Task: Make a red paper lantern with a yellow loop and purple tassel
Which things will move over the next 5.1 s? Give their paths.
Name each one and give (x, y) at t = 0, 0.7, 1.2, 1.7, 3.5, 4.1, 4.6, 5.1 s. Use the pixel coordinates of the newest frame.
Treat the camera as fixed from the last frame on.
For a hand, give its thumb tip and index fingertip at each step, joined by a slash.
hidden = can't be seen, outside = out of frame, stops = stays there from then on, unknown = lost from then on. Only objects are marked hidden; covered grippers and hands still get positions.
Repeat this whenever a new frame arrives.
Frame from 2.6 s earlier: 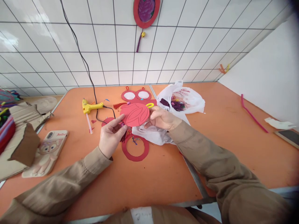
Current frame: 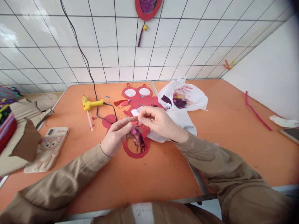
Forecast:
red paper disc with yellow loop: (140, 128) (140, 128) (140, 128) (140, 128) hidden (141, 112) (141, 111) (139, 116)
purple tassel with pink bell: (139, 139) (137, 139) (135, 156) (135, 155) (131, 158) (132, 152) (134, 149) (132, 145)
left hand: (135, 123)/(140, 119) (137, 124)/(135, 131) (142, 138)/(140, 147) (136, 141)/(138, 143) (143, 144)/(138, 148) (141, 137)/(138, 141) (144, 136)/(142, 139) (142, 132)/(139, 136)
right hand: (139, 118)/(142, 123) (141, 129)/(140, 134) (140, 132)/(144, 139) (138, 128)/(140, 135) unknown

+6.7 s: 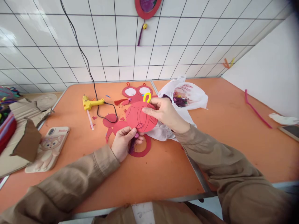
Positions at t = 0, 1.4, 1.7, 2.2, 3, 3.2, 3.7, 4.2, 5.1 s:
red paper disc with yellow loop: (142, 116) (138, 112) (137, 113) (136, 113) (135, 115) (138, 116) (138, 116) (139, 118) (136, 115)
purple tassel with pink bell: (133, 143) (133, 139) (134, 138) (132, 137) (132, 139) stops
left hand: (140, 128)/(137, 135) (138, 128)/(137, 131) (136, 128)/(134, 129) (137, 125)/(137, 125) (139, 127)/(137, 129) (140, 128)/(139, 131) (138, 127)/(139, 131) (138, 128)/(139, 131) (138, 126)/(138, 128)
right hand: (140, 110)/(147, 112) (138, 117)/(140, 116) (138, 118)/(139, 115) (136, 121)/(137, 115) (138, 115)/(140, 115) (141, 112)/(143, 113) (142, 110)/(142, 111) (142, 106)/(146, 111) (132, 122)/(135, 116)

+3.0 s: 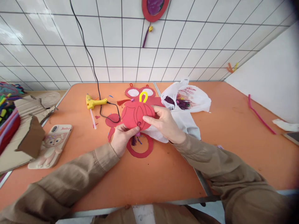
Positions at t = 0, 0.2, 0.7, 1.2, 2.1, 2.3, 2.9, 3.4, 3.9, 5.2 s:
left hand: (142, 128)/(139, 129) (143, 128)/(142, 132) (141, 128)/(142, 131) (141, 128)/(142, 132) (141, 127)/(141, 128) (142, 128)/(141, 128) (137, 123)/(138, 128) (141, 126)/(140, 130) stops
right hand: (142, 116)/(144, 116) (145, 112)/(147, 113) (146, 111)/(146, 111) (146, 106)/(150, 112) (136, 123)/(138, 117) (135, 123)/(139, 119) (137, 120)/(142, 113) (140, 115)/(143, 115) (141, 114)/(144, 114) (136, 121)/(142, 118)

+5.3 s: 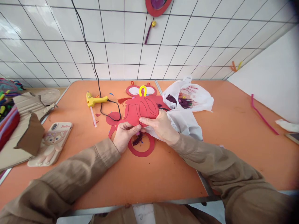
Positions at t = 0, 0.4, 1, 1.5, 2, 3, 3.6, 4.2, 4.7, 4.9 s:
red paper disc with yellow loop: (142, 111) (141, 112) (139, 112) (139, 112) (141, 117) (131, 109) (127, 118) (129, 108) (134, 119) (125, 97)
purple tassel with pink bell: (138, 138) (138, 138) (137, 138) (137, 138) (137, 139) (135, 136) (133, 137) (129, 135) (111, 137) (108, 122)
yellow hot glue gun: (93, 100) (93, 100) (93, 100) (93, 100) (93, 100) (93, 100) (91, 101) (131, 30) (186, 47) (191, 52)
left hand: (144, 126)/(144, 128) (142, 125)/(141, 128) (143, 125)/(142, 125) (143, 125)/(142, 126) (143, 124)/(142, 127) (136, 120)/(135, 124) (132, 126)/(132, 136) (133, 118)/(130, 125) (122, 127)/(118, 128) (120, 113)/(116, 118)
right hand: (137, 119)/(143, 117) (141, 113)/(144, 117) (138, 121)/(142, 120) (137, 123)/(141, 122) (138, 118)/(141, 120) (137, 90)/(134, 90) (104, 103)/(98, 101) (138, 55)/(134, 36) (170, 74)/(175, 66) (172, 74)/(175, 68)

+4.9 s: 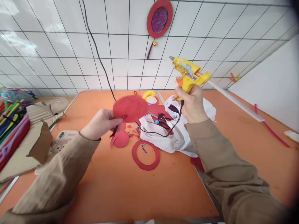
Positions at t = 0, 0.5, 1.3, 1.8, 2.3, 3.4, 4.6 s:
red paper disc with yellow loop: (130, 108) (123, 101) (125, 101) stops
purple tassel with pink bell: (114, 131) (124, 128) (127, 129) stops
yellow hot glue gun: (189, 72) (167, 99) (145, 114) stops
left hand: (125, 123)/(121, 127) (128, 113)/(125, 118) (131, 114)/(128, 118) stops
right hand: (174, 88)/(176, 82) (163, 110)/(159, 112) (146, 121)/(154, 122) (146, 122)/(157, 122) stops

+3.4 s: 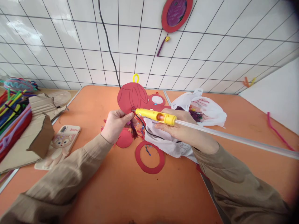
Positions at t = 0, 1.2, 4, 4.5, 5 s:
red paper disc with yellow loop: (133, 99) (132, 99) (147, 103) (152, 115) (152, 120)
purple tassel with pink bell: (133, 129) (134, 129) (148, 144) (152, 147) (152, 151)
yellow hot glue gun: (156, 116) (156, 117) (108, 110) stops
left hand: (138, 113)/(136, 117) (138, 113)/(136, 117) (153, 123)/(148, 133) (159, 131)/(155, 135) (159, 135)/(154, 139)
right hand: (153, 123)/(167, 126) (152, 124)/(167, 125) (149, 98)/(147, 96) (164, 119)/(156, 119) (158, 123)/(151, 129)

